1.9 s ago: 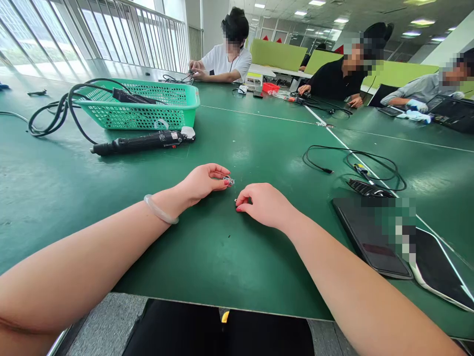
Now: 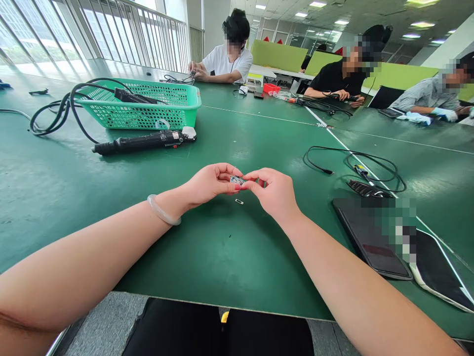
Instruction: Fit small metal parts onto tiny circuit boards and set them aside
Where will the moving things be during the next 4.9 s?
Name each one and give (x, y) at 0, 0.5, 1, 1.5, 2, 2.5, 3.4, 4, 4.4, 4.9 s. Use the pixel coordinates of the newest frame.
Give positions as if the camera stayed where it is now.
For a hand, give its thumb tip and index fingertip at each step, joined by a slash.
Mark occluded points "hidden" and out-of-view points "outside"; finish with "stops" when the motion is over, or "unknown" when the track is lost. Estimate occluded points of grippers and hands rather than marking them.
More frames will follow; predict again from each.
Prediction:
tiny circuit board: (236, 181) (226, 177) (227, 179) (229, 179) (231, 180) (228, 182) (230, 184) (228, 183) (230, 184) (231, 185)
left hand: (243, 188)/(241, 177) (229, 185)/(228, 176) (229, 187)/(231, 178) (235, 184)/(231, 178) (236, 186)/(232, 178) (232, 190)/(229, 181) (237, 189)/(231, 183) (234, 189)/(229, 182) (235, 191)/(229, 183) (236, 194)/(229, 185)
right hand: (244, 181)/(242, 180) (244, 199)/(243, 206) (249, 198)/(241, 204) (247, 198)/(246, 202) (249, 198)/(248, 204) (237, 196)/(237, 198) (248, 188)/(244, 195) (245, 193)/(243, 197) (248, 192)/(244, 195) (243, 185)/(242, 192)

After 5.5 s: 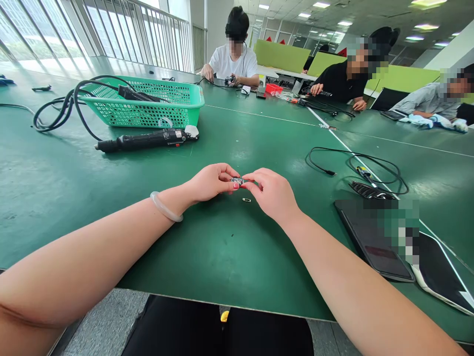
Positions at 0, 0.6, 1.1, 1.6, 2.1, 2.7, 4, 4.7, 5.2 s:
small silver metal clip: (247, 200) (247, 200) (247, 200) (245, 200) (244, 200) (244, 197) (245, 185) (242, 180) (240, 179)
right hand: (245, 182)/(242, 182) (246, 180)/(242, 183) (246, 184)/(246, 186) (250, 201)/(251, 202) (251, 197)/(251, 203) (251, 194)/(250, 201) (250, 184)/(246, 191) (256, 181)/(240, 181) (249, 180)/(241, 181)

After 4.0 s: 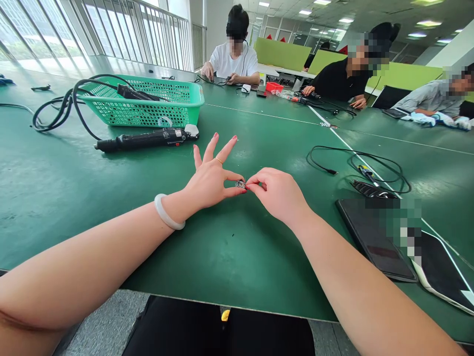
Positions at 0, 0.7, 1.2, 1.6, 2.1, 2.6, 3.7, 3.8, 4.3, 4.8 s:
tiny circuit board: (241, 184) (240, 180) (240, 180) (240, 180) (240, 180) (240, 176) (241, 179) (243, 176) (243, 177) (240, 173)
left hand: (243, 191)/(242, 183) (244, 188)/(242, 178) (246, 186)/(243, 178) (246, 187)/(244, 178) (245, 187)/(244, 178) (243, 181)/(244, 174) (240, 187)/(241, 174) (240, 186)/(240, 173) (239, 186)/(240, 179) (241, 172)/(242, 162)
right hand: (251, 184)/(247, 190) (257, 181)/(241, 181) (250, 180)/(242, 180) (248, 181)/(242, 182) (249, 181)/(241, 182) (245, 182)/(244, 177) (244, 183)/(242, 181) (246, 180)/(243, 176) stops

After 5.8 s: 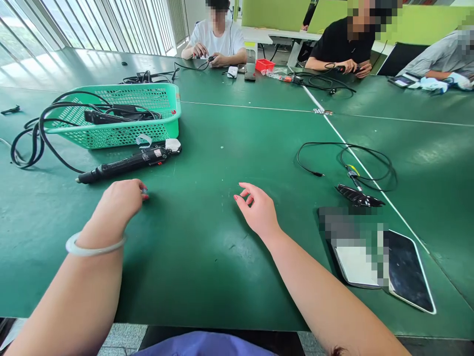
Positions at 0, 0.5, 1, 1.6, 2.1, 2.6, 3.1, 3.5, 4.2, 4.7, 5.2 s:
tiny circuit board: (144, 192) (137, 190) (170, 179) (216, 187) (210, 186) (228, 199) (228, 199) (229, 198) (230, 201) (231, 202) (208, 185)
small silver metal clip: hidden (145, 197) (179, 201) (226, 207) (224, 209) (233, 208) stops
left hand: (141, 195)/(144, 191) (142, 194)/(136, 192) (176, 182)/(177, 180) (212, 180)/(216, 178) (211, 184)/(214, 175) (231, 207)/(237, 192) (231, 202)/(236, 193) (229, 206)/(236, 191) (230, 205)/(238, 193) (231, 209)/(237, 193) (214, 186)/(214, 179)
right hand: (237, 196)/(237, 186) (238, 198)/(236, 187) (237, 198)/(233, 189) (228, 209)/(224, 200) (227, 207)/(223, 211) (236, 199)/(233, 197) (236, 200)/(230, 200) (239, 198)/(233, 199) (236, 200)/(232, 203) (235, 200)/(232, 201) (234, 206)/(232, 202)

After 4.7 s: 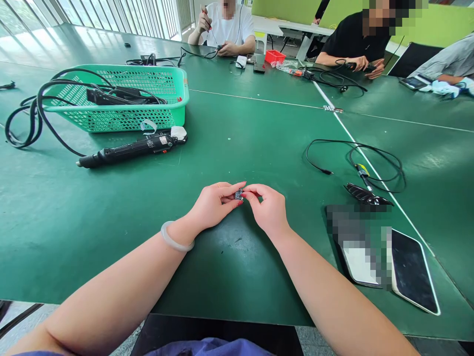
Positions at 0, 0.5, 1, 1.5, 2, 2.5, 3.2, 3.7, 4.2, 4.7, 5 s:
tiny circuit board: (239, 194) (216, 176) (223, 179) (225, 181) (228, 185) (231, 196) (218, 176) (228, 184) (235, 194) (227, 185) (230, 187)
tiny copper-coloured part: (223, 205) (223, 205) (223, 205) (223, 205) (223, 205) (223, 205) (222, 206) (234, 198) hidden hidden hidden
left hand: (239, 201)/(246, 185) (223, 176)/(222, 170) (226, 180)/(226, 174) (228, 183)/(225, 177) (232, 190)/(226, 183) (239, 202)/(239, 194) (222, 178)/(218, 170) (229, 188)/(231, 180) (235, 196)/(239, 193) (230, 189)/(230, 181) (235, 193)/(227, 187)
right hand: (245, 192)/(240, 193) (241, 199)/(239, 195) (246, 196)/(239, 197) (249, 194)/(243, 201) (244, 200)/(241, 204) (239, 195)/(234, 198) (225, 204)/(222, 205) (238, 195)/(234, 203) (244, 192)/(239, 200) (250, 190)/(244, 189) (250, 192)/(246, 197)

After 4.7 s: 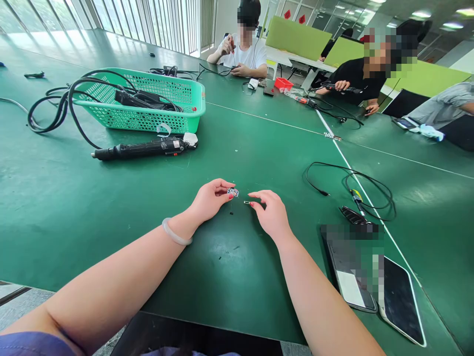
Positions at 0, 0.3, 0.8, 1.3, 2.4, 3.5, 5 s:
tiny circuit board: (233, 192) (235, 195) (233, 194) (235, 194) (239, 201) stops
tiny black part: (231, 214) (231, 214) (233, 212) (249, 195) (244, 201) hidden hidden
left hand: (235, 196)/(235, 189) (239, 201)/(232, 194) (237, 200)/(231, 192) (238, 200)/(233, 194) (243, 206)/(237, 199) (241, 205)/(238, 197) (239, 205)/(240, 199)
right hand: (253, 200)/(248, 198) (253, 202)/(248, 206) (238, 210)/(233, 210) (252, 199)/(246, 198) (246, 200)/(244, 201) (251, 199)/(247, 201) (247, 202)/(241, 200)

